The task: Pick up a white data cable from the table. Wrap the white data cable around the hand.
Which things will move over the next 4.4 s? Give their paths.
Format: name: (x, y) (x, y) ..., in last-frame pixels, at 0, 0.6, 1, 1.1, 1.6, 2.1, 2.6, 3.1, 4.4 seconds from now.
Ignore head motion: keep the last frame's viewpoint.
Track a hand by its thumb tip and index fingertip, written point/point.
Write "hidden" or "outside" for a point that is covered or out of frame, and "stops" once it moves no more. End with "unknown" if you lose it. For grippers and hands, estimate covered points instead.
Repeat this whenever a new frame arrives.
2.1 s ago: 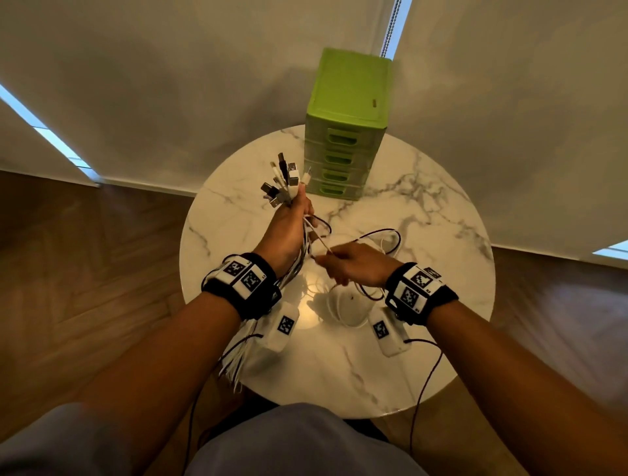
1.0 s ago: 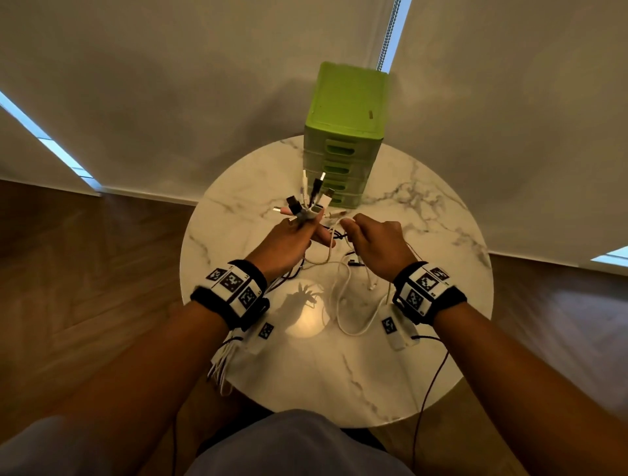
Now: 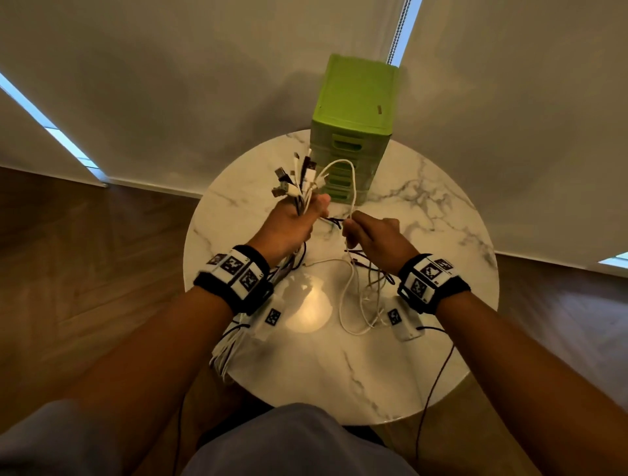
bundle of white and black data cables: (297, 201) (279, 195) (277, 193) (294, 200) (322, 219) (330, 216) (331, 207) (344, 238) (471, 308)
white data cable: (350, 260) (341, 257) (355, 250) (350, 251) (369, 254) (412, 235) (393, 278) (397, 242) (524, 379)
left hand: (325, 194)/(327, 213) (302, 184)/(300, 210) (294, 179)/(288, 204) (315, 186)/(304, 216) (345, 223)/(332, 243) (356, 208)/(351, 229) (353, 189)/(351, 214) (365, 235)/(350, 265) (512, 309)/(480, 320)
right hand: (349, 220)/(348, 237) (349, 246)/(359, 261) (360, 249)/(355, 234) (348, 245)/(349, 248) (361, 231)/(358, 237) (408, 230)/(394, 217) (392, 292)/(387, 296) (381, 251)/(371, 256) (483, 407)/(539, 370)

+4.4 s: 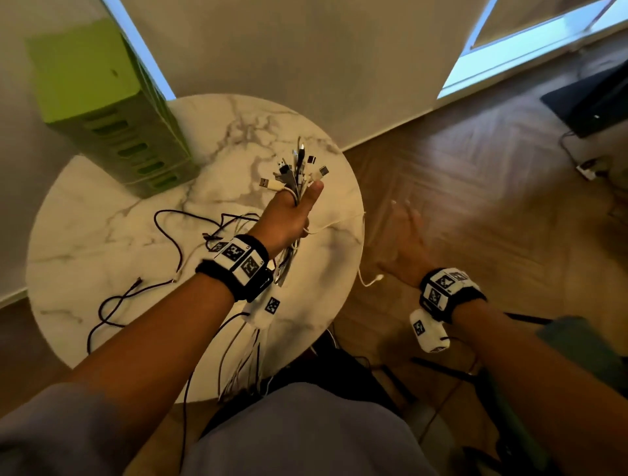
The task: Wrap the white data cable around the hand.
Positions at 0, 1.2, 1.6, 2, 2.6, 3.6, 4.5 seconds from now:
bundle of white and black data cables: (294, 201) (302, 178) (296, 179) (342, 173) (321, 151) (357, 124) (328, 146)
white data cable: (361, 226) (353, 185) (350, 230) hidden hidden hidden hidden
left hand: (320, 179)/(309, 205) (321, 152)/(323, 179) (295, 133)/(302, 160) (368, 121)/(356, 167) (348, 120)/(342, 139) (368, 99)/(312, 54) (343, 97)/(336, 125)
right hand: (373, 265)/(391, 209) (348, 162)/(346, 165) (368, 240)/(368, 242) (315, 216)/(326, 230) (310, 181)/(310, 172) (348, 152)/(354, 157) (391, 200)/(396, 201)

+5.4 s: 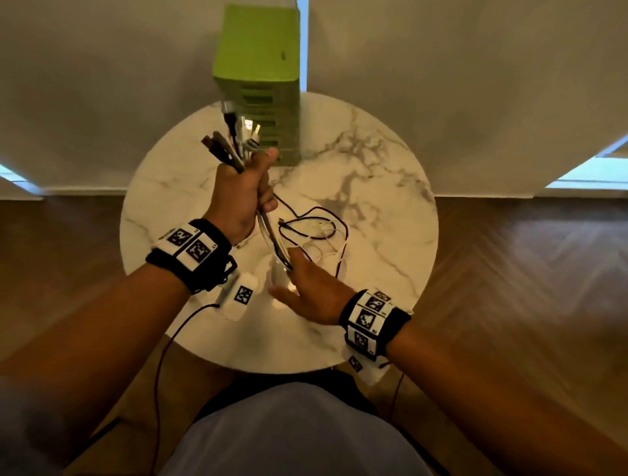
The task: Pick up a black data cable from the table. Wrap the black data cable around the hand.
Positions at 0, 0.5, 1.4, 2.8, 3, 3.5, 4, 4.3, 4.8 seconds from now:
bundle of white and black data cables: (260, 211) (241, 237) (266, 218) (249, 220) (269, 218) (198, 191) (250, 217) (239, 212) (190, 203)
white data cable: (314, 250) (313, 245) (314, 171) (283, 184) (280, 194) (300, 213) (265, 197) (273, 203) (304, 179)
left hand: (279, 155)/(257, 174) (254, 187)/(233, 200) (273, 168)/(260, 182) (242, 142)/(270, 179) (265, 145)/(290, 174) (155, 99)/(168, 129) (247, 140)/(270, 154) (214, 132)/(230, 127) (153, 110)/(175, 127)
right hand: (270, 284)/(276, 257) (319, 227)/(318, 221) (311, 151)/(310, 151) (285, 178)/(291, 198) (267, 190)/(257, 195) (327, 231)/(328, 245) (254, 170)/(247, 188) (275, 207)/(294, 228) (314, 202)/(320, 220)

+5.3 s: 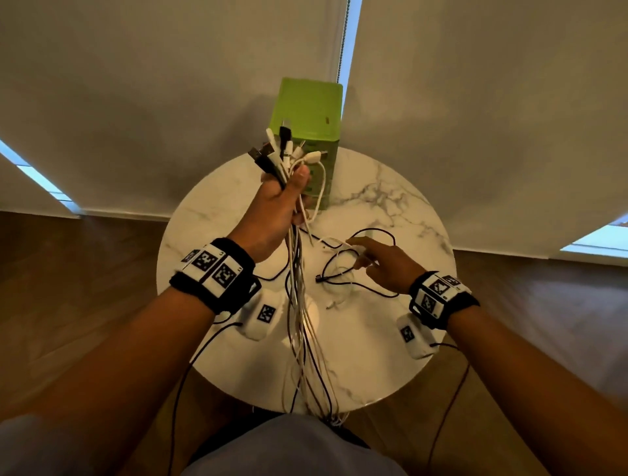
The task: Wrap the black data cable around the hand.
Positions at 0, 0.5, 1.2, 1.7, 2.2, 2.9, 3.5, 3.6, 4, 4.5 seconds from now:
bundle of white and black data cables: (294, 236) (413, 277) (417, 282) (407, 275) (418, 258) (461, 247) (502, 240) (498, 248) (520, 232) (504, 254)
white data cable: (329, 242) (449, 281) (459, 334) (471, 289) (450, 335) hidden hidden hidden hidden hidden
left hand: (301, 168)/(306, 174) (452, 227)/(443, 241) (443, 211)/(441, 239) (432, 204)/(424, 235) (444, 184)/(440, 213) (505, 232)/(506, 207) (566, 189)/(546, 182) (570, 210)/(548, 202) (536, 239)/(480, 149) (539, 224)/(555, 238)
right hand: (372, 266)/(348, 246) (418, 302)/(434, 254) (463, 338)/(470, 310) (462, 268)/(456, 264) (468, 365)/(466, 361) (450, 259)/(447, 255) (475, 248)/(478, 224) (465, 244)/(465, 232) (506, 227)/(488, 235) (469, 262)/(472, 266)

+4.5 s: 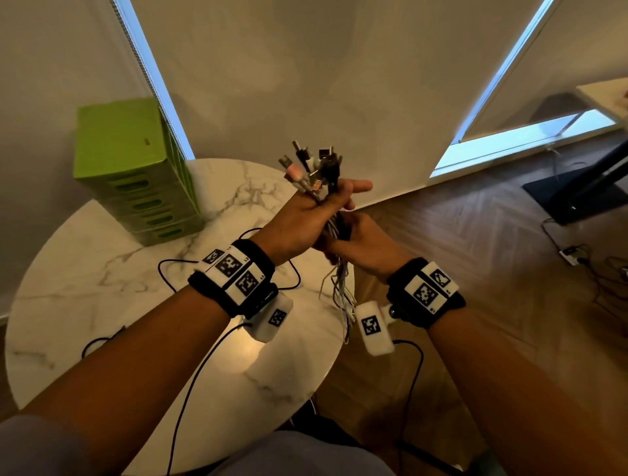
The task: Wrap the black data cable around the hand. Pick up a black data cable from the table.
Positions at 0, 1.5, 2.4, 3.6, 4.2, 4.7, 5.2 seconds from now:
bundle of white and black data cables: (334, 221) (430, 226) (320, 244) (165, 336) (180, 316) (182, 307) (184, 313)
thin white data cable: hidden (238, 264) (238, 264) (238, 264) (247, 277) (249, 284) (243, 275)
black data cable: (172, 261) (172, 261) (172, 261) (172, 261) (172, 261) (172, 261) (201, 249)
left hand: (344, 185)/(366, 190) (391, 329)/(392, 324) (321, 212)/(343, 224) (160, 283)/(141, 303) (175, 263)/(157, 282) (181, 258)/(167, 276) (176, 265)/(165, 284)
right hand: (311, 239)/(316, 242) (416, 241)/(428, 250) (311, 271)/(316, 262) (247, 298)/(253, 292) (241, 274)/(245, 276) (228, 255)/(235, 254) (212, 239)/(218, 236)

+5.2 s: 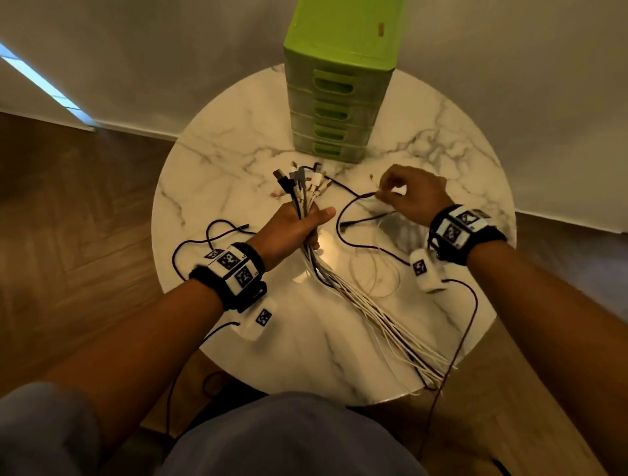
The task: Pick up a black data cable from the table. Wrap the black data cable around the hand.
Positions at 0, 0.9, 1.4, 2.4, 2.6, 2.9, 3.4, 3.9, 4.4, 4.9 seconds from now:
bundle of white and black data cables: (316, 267) (317, 283) (326, 291) (311, 285) (319, 288) (319, 264) (288, 265) (354, 275) (333, 283) (294, 264)
thin white data cable: (378, 245) (360, 257) (346, 249) (356, 276) (355, 253) (340, 241) (385, 266) (398, 238) (370, 237) (382, 249)
black data cable: (358, 198) (380, 226) stops
left hand: (332, 210)/(313, 227) (320, 218)/(313, 232) (344, 217)/(343, 240) (317, 186)/(317, 221) (337, 202)/(349, 237) (305, 175)/(324, 201) (292, 159)/(294, 188) (400, 192)/(396, 213) (382, 212)/(372, 231) (315, 169)/(312, 179)
right hand: (375, 192)/(382, 191) (364, 263)/(364, 276) (339, 249)/(342, 262) (401, 247)/(405, 262) (348, 217)/(343, 242) (329, 249)/(337, 285) (406, 270)/(415, 294) (388, 252)/(390, 276) (368, 255)/(370, 267) (399, 288)/(400, 300)

